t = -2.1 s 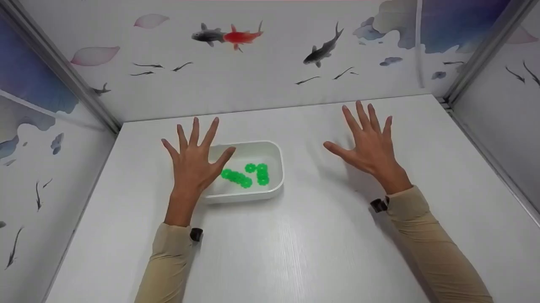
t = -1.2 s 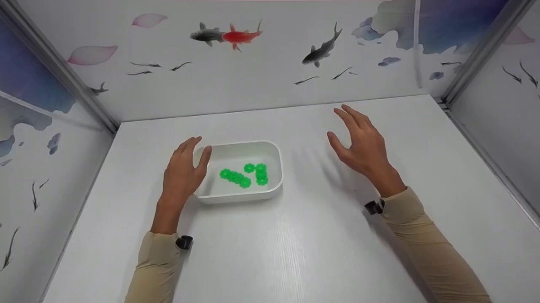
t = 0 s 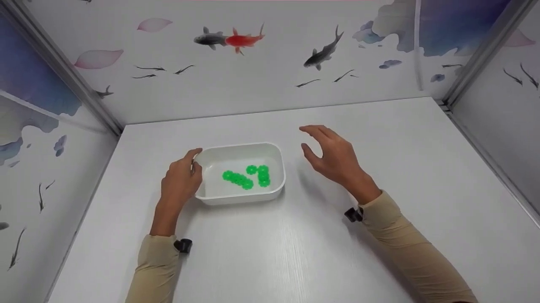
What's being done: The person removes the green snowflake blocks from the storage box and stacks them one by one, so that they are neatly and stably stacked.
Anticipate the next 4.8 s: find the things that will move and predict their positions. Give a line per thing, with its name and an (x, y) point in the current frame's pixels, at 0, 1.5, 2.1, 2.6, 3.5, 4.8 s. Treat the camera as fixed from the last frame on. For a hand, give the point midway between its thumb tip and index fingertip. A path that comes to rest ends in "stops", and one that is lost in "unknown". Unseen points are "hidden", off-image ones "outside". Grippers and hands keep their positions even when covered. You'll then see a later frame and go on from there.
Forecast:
right hand: (305, 139) (267, 163) (264, 173) (265, 177) (265, 179) (261, 174)

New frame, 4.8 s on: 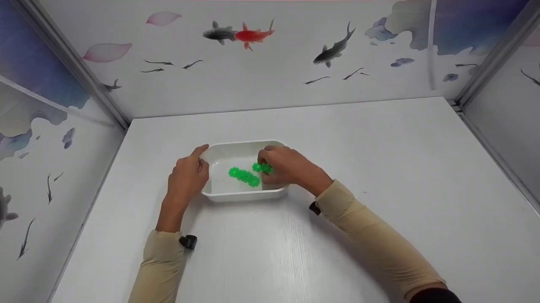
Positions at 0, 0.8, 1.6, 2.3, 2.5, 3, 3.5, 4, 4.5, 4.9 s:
green snowflake block: (266, 168) (281, 158) (306, 159) (309, 168) stops
right hand: (267, 172) (282, 163) (306, 163) (311, 171) (311, 171) (311, 171) (309, 167) (302, 160) (288, 156) (277, 158)

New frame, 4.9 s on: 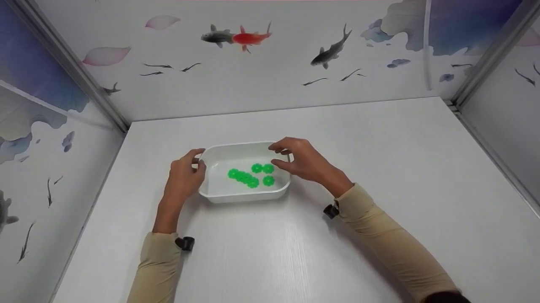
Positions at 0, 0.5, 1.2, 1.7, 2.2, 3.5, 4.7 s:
green snowflake block: (253, 182) (253, 182) (253, 182) (252, 181) (253, 179) (254, 170) (283, 157)
right hand: (275, 159) (261, 168) (255, 179) (254, 185) (256, 184) (258, 173) (285, 162)

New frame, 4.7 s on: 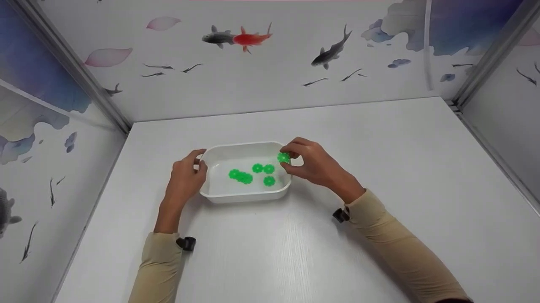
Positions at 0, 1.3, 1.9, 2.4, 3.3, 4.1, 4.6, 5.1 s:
green snowflake block: (283, 157) (309, 170) stops
right hand: (285, 162) (313, 173) (312, 172) (311, 173) (311, 172) (309, 158) (300, 154) (286, 157)

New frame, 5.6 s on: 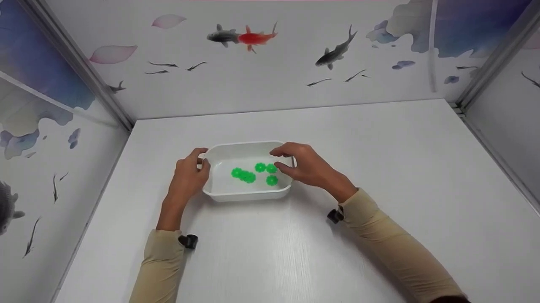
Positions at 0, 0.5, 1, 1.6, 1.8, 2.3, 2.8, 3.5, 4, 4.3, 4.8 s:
green snowflake block: (272, 180) (272, 180) (272, 180) (271, 179) (271, 179) (269, 179) (266, 176) (273, 168) (279, 167) (285, 165) (297, 161)
right hand: (278, 162) (268, 169) (273, 176) (275, 181) (275, 181) (277, 183) (270, 177) (275, 172) (282, 170) (287, 169) (300, 165)

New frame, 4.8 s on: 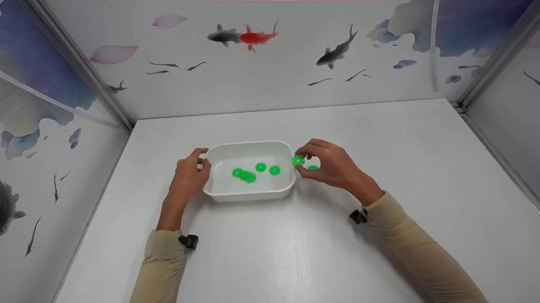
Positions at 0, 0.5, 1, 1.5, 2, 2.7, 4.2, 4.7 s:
green snowflake block: (298, 161) (309, 157) (314, 163) (313, 168) stops
right hand: (301, 165) (312, 162) (316, 167) (317, 172) (317, 172) (315, 172) (313, 173) (310, 165)

